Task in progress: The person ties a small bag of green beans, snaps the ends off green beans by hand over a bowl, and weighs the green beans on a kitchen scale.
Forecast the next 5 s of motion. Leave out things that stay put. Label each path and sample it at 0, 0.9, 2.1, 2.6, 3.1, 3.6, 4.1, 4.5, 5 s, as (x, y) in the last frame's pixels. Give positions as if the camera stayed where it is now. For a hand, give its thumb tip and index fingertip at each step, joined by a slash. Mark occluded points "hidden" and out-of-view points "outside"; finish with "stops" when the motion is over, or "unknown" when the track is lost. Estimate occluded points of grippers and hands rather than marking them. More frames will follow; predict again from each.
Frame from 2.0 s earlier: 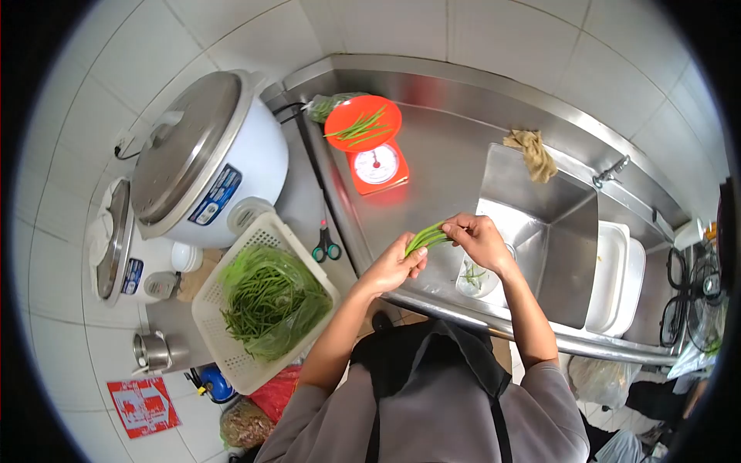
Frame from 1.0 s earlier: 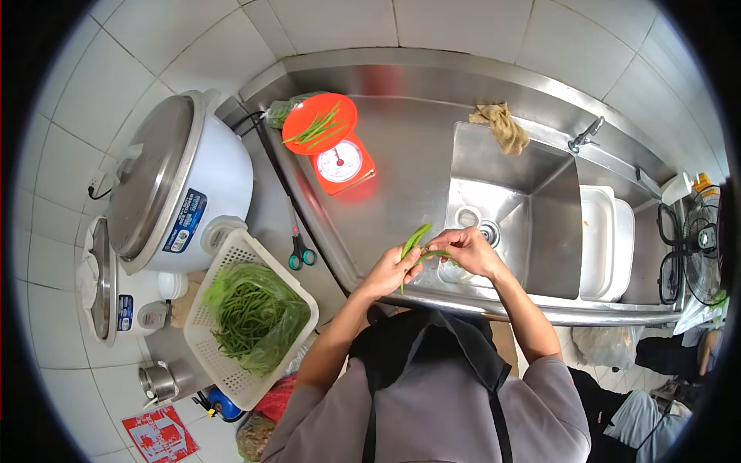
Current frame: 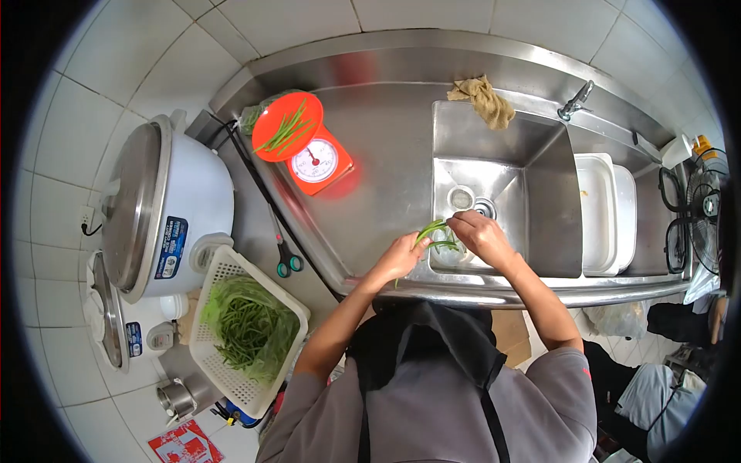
small bunch of green beans: (426, 235) (417, 236) (411, 226) (421, 233) (427, 235) (419, 224) (418, 221) (420, 220) (409, 216)
left hand: (428, 239)/(426, 245) (421, 240)/(431, 251) (414, 222)/(422, 222) (419, 225)/(430, 225) (424, 230)/(434, 231) (421, 221)/(427, 219) (414, 217)/(422, 213) (421, 221)/(425, 210) (402, 212)/(411, 210)
right hand: (458, 232)/(452, 219) (454, 241)/(451, 244) (444, 256)/(442, 253) (453, 236)/(448, 233) (455, 243)/(452, 240) (438, 250)/(437, 252) (437, 244)/(434, 246) (426, 245)/(431, 241) (461, 243)/(463, 238)

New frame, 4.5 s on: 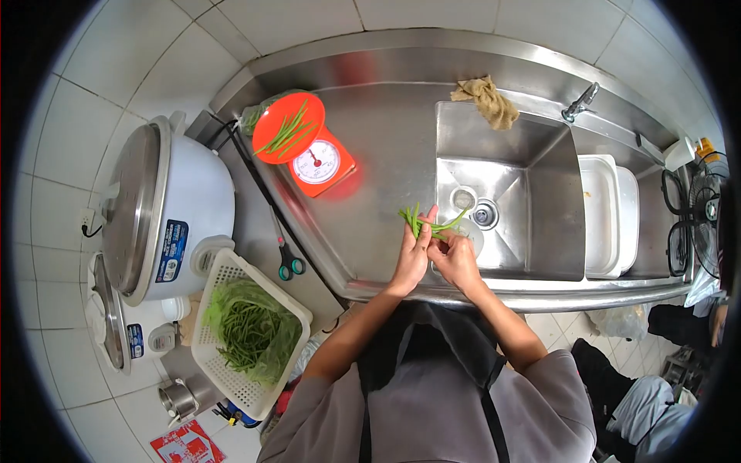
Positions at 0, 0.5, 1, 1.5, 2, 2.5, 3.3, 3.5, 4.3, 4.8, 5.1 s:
small bunch of green beans: (424, 223) (412, 219) (414, 223) (428, 227) (438, 233) (440, 243) (426, 230) (416, 212) (286, 133) hidden hidden
left hand: (424, 225)/(428, 214) (405, 215)/(414, 214) (409, 216)/(419, 216) (428, 222)/(441, 223) (434, 226)/(449, 227) (444, 239)/(455, 241) (428, 224)/(439, 222) (411, 200)/(421, 196) (271, 142)/(262, 110) (213, 325)/(210, 321) (222, 321)/(221, 314)
right hand: (430, 249)/(434, 244) (464, 246)/(466, 241) (467, 242)/(465, 236) (452, 240)/(450, 239) (456, 245)/(454, 244) (472, 227)/(473, 225) (442, 267)/(438, 264) (453, 256)/(446, 260) (469, 244)/(476, 242) (415, 181)/(422, 180) (300, 114)/(296, 110)

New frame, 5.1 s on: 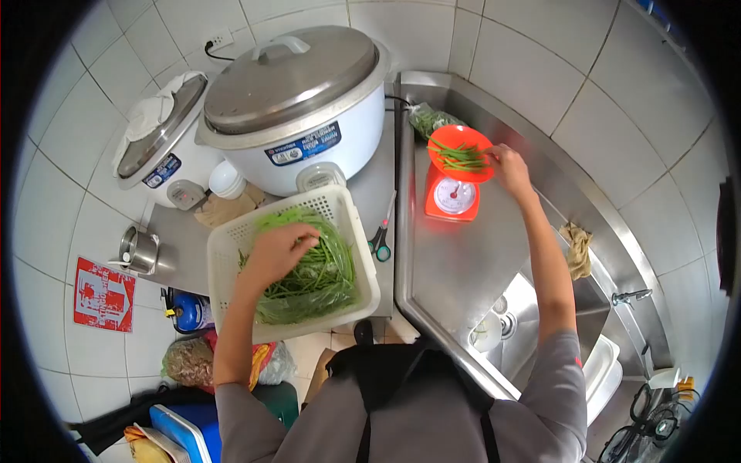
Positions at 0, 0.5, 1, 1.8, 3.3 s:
left hand: (314, 243)/(315, 236) (294, 252)/(294, 245) (252, 278)/(250, 276) (289, 273)/(291, 255) (262, 239)/(275, 234)
right hand: (491, 159)/(490, 153) (474, 147)/(472, 144) (465, 145)/(467, 143) (383, 195)/(375, 187) (283, 250)/(285, 250)

